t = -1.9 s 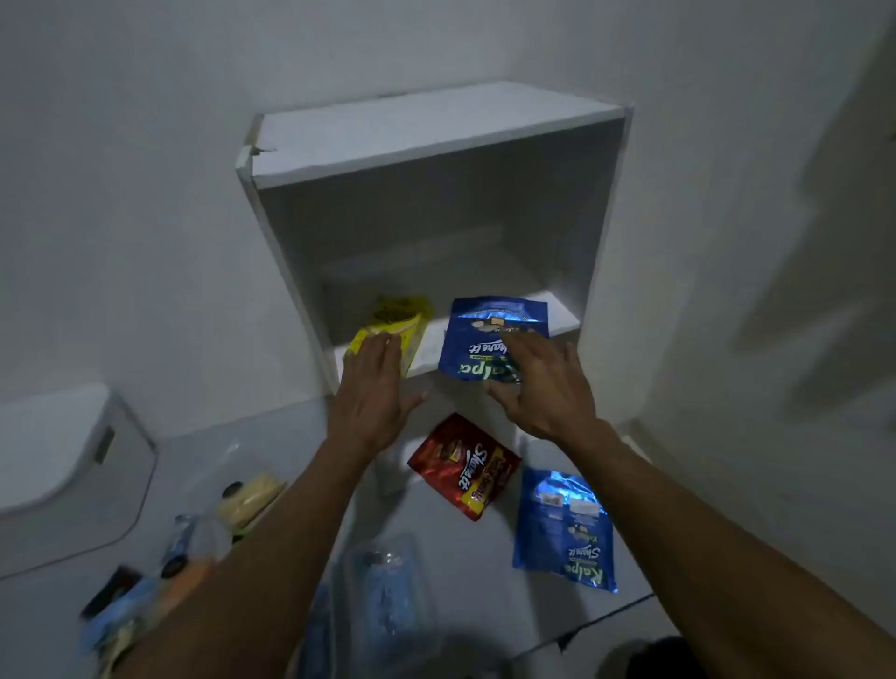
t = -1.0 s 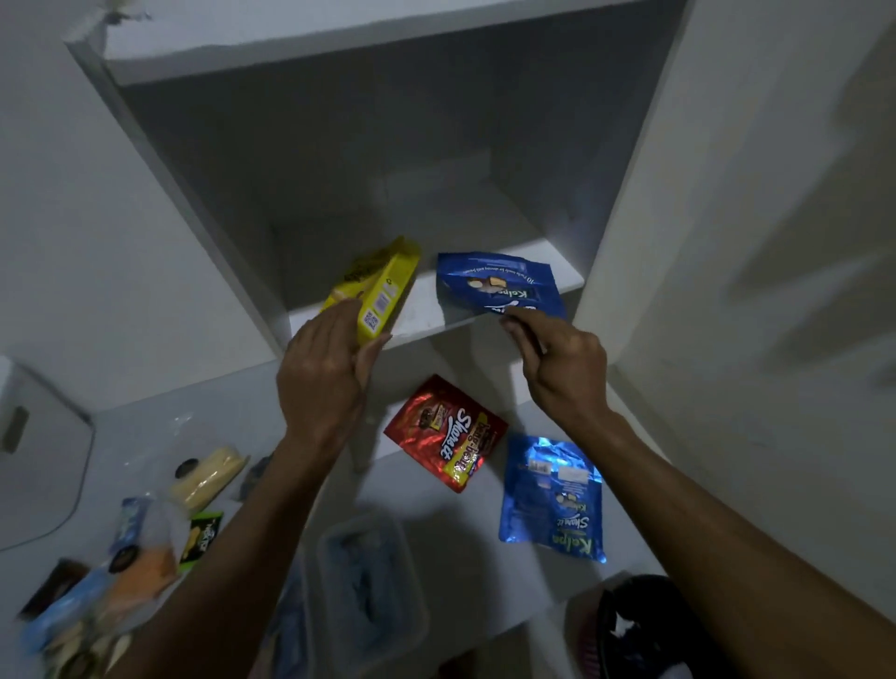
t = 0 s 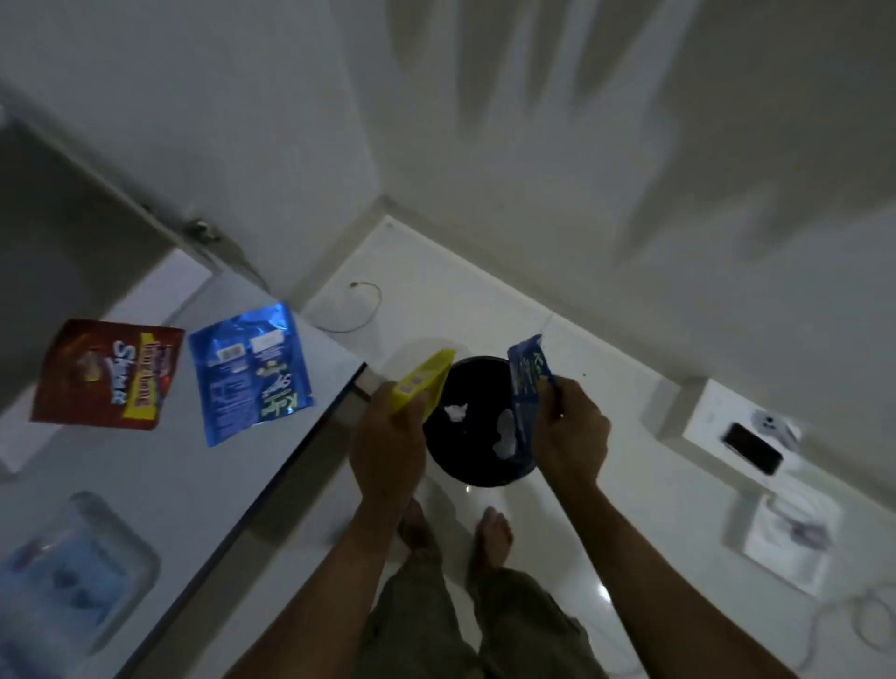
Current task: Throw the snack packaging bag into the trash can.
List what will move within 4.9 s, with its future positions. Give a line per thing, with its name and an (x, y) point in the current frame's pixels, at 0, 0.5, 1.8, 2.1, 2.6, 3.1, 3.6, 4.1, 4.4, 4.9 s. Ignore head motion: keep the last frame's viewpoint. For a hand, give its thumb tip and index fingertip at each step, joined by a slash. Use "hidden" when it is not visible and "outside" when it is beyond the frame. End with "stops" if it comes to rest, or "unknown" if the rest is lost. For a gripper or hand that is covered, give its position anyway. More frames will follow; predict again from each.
yellow snack box: (424, 378) (459, 393) (464, 431) stops
blue Kalpa snack pouch: (528, 385) (517, 400) (492, 440) (492, 440) (492, 440) (492, 440) (492, 440) (492, 440) (492, 440) hidden
red snack pouch: (109, 374) (109, 374) (109, 374) (104, 372) (138, 375) (124, 368) (184, 336) (454, 359) (469, 380) (484, 404)
shiny blue Kalpa snack pouch: (251, 372) (251, 372) (251, 372) (251, 372) (251, 372) (246, 356) (388, 299) (554, 367) (541, 401) (515, 417)
left hand: (418, 395)/(407, 395) (469, 385)/(442, 378) (90, 454)/(63, 463) (37, 396)/(28, 412) (79, 402)/(44, 402) (45, 408)/(36, 399) (151, 365)/(157, 369) (428, 354)/(428, 369) (451, 378)/(447, 386) (476, 380)/(453, 374)
right hand: (553, 382)/(548, 375) (531, 388)/(534, 386) (255, 356)/(278, 330) (238, 319)/(272, 290) (250, 328)/(287, 298) (278, 320)/(295, 316) (433, 284)/(435, 298) (594, 351)/(588, 361) (574, 391)/(569, 403) (551, 376)/(567, 374)

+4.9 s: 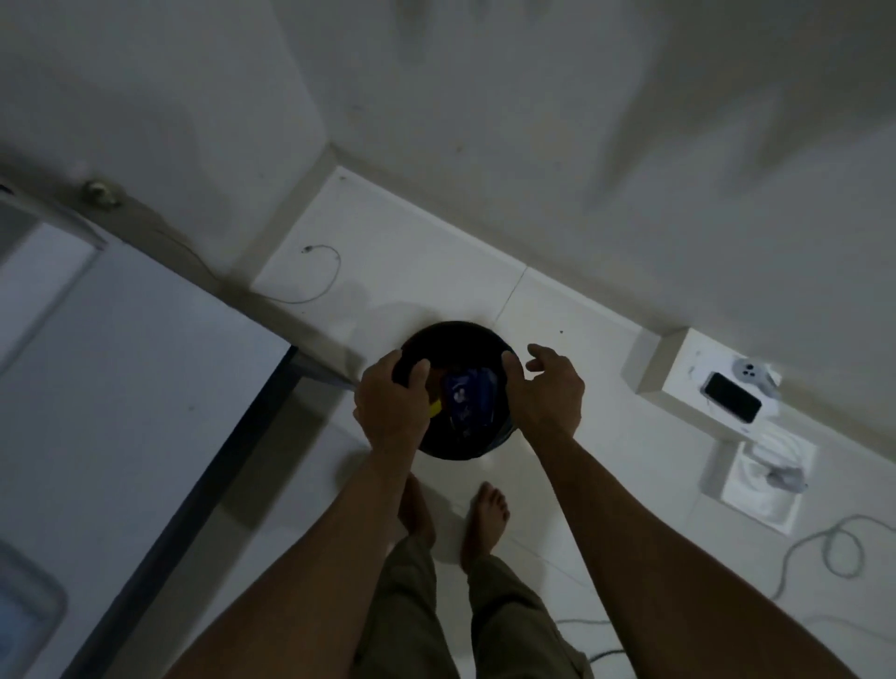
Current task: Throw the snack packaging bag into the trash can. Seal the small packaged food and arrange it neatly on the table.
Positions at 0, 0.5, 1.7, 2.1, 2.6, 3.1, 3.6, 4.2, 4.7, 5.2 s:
left hand: (425, 359)/(400, 352) (137, 511)/(104, 498) outside outside outside outside unknown
right hand: (509, 349)/(529, 344) (301, 402)/(333, 363) outside outside outside outside unknown

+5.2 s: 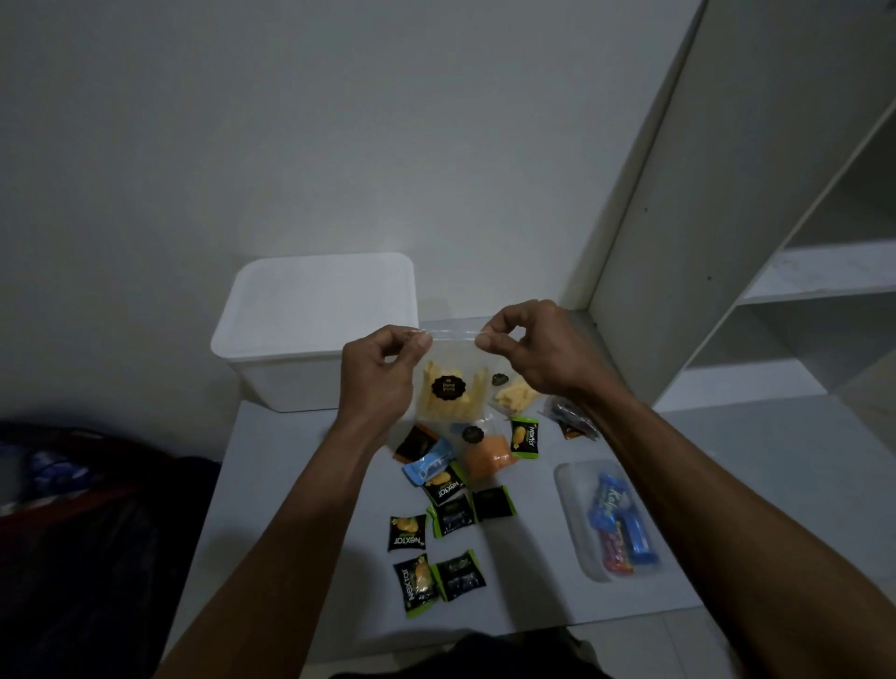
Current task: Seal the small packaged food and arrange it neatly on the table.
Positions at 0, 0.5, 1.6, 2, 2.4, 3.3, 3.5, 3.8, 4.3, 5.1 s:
small clear bag of yellow sticks: (451, 384) (453, 375) (451, 377) (447, 371) (441, 372) (450, 379) (450, 385) (454, 387) (472, 398) (501, 297)
left hand: (426, 333)/(427, 341) (422, 327)/(423, 330) (434, 321)/(444, 328) (439, 323)/(443, 343) (430, 324)/(439, 342) (441, 364)/(450, 364) (443, 364)/(450, 367) (444, 357)/(451, 367) (455, 342)/(457, 347) (481, 271)/(482, 267)
right hand: (477, 333)/(482, 341) (485, 322)/(489, 335) (463, 323)/(461, 337) (452, 337)/(449, 348) (454, 337)/(449, 349) (465, 362)/(457, 381) (463, 368)/(458, 382) (482, 370)/(479, 386) (518, 355)/(516, 360) (531, 268)/(530, 276)

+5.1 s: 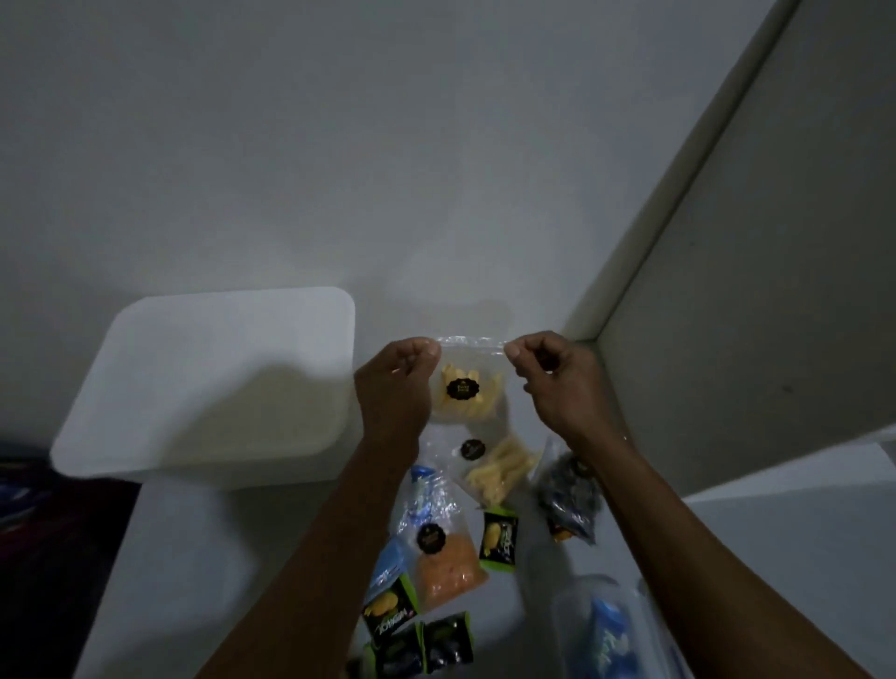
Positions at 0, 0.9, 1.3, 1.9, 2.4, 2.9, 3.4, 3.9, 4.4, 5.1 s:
small clear bag of yellow sticks: (466, 384) (444, 338) stops
clear bag of orange food: (441, 553) (441, 553) (441, 553) (434, 551) (429, 556) (401, 535) (384, 546) (352, 548) (351, 534) (322, 528)
left hand: (435, 349)/(437, 344) (417, 316)/(404, 322) (424, 364)/(416, 371) (420, 556)/(410, 566) (407, 553)/(401, 552) (359, 535)/(367, 543) (269, 493)/(285, 490) (254, 490)/(278, 514) (264, 494)/(277, 505) (267, 477)/(251, 505)
right hand: (511, 345)/(510, 354) (475, 312)/(480, 316) (485, 373)/(490, 374) (455, 559)/(459, 519) (450, 559)/(456, 533) (428, 481)/(434, 458) (386, 477)/(389, 482) (305, 491)/(316, 486) (318, 478)/(329, 488) (329, 474)/(346, 482)

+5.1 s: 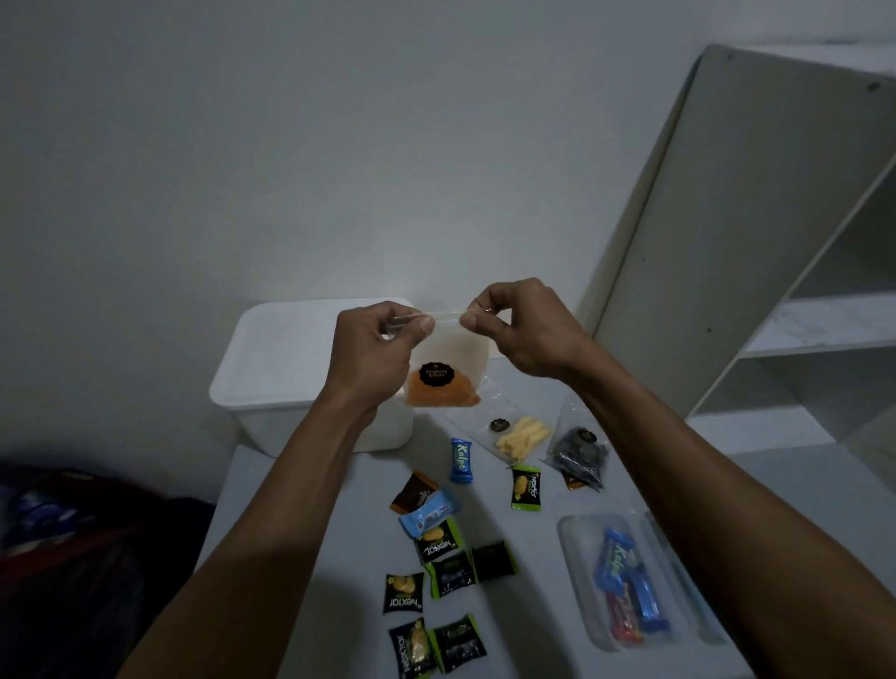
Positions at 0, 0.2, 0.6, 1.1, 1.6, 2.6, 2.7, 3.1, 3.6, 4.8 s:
clear bag of orange food: (444, 368) (443, 380) (448, 370) (455, 375) (451, 389) (462, 408) (464, 414) (506, 410) (526, 417) (524, 368)
left hand: (430, 317)/(430, 321) (428, 321)/(427, 325) (432, 321)/(428, 324) (413, 310)/(424, 316) (443, 317)/(432, 324) (445, 372)/(457, 386) (450, 364)/(458, 385) (480, 353)/(481, 354) (507, 349)/(510, 350) (523, 313)/(519, 319)
right hand: (462, 313)/(467, 323) (465, 318)/(470, 328) (482, 313)/(484, 325) (477, 312)/(481, 333) (465, 331)/(472, 358) (482, 374)/(478, 391) (487, 372)/(483, 390) (548, 352)/(543, 364) (576, 356)/(572, 361) (562, 317)/(567, 318)

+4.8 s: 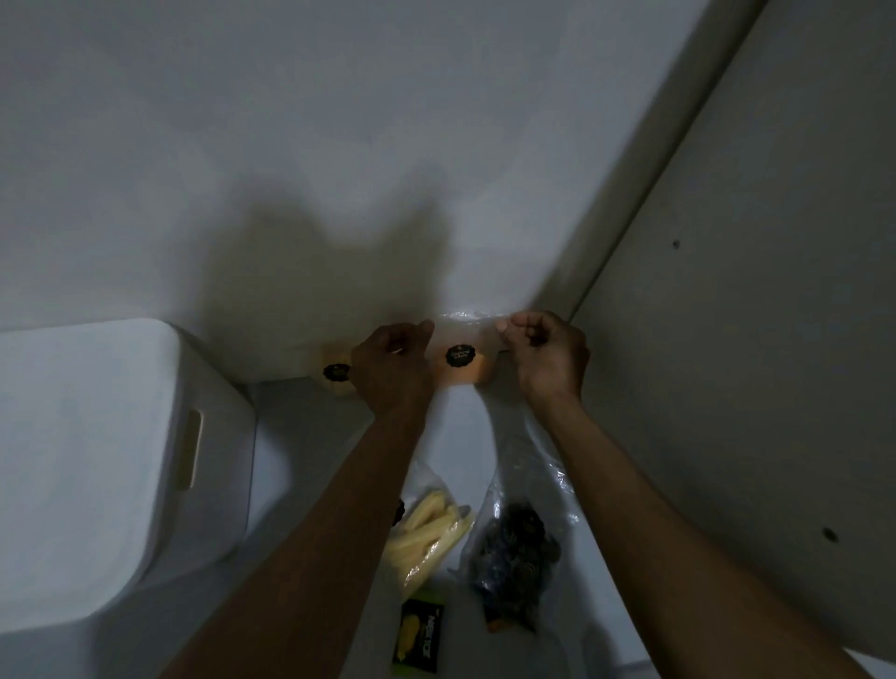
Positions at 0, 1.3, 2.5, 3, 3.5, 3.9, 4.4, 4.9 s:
larger clear bag of yellow sticks: (421, 529) (361, 541) hidden hidden hidden hidden hidden hidden
left hand: (427, 320)/(419, 331) (307, 533)/(310, 534) unknown
right hand: (501, 321)/(511, 324) (397, 508)/(406, 477) unknown

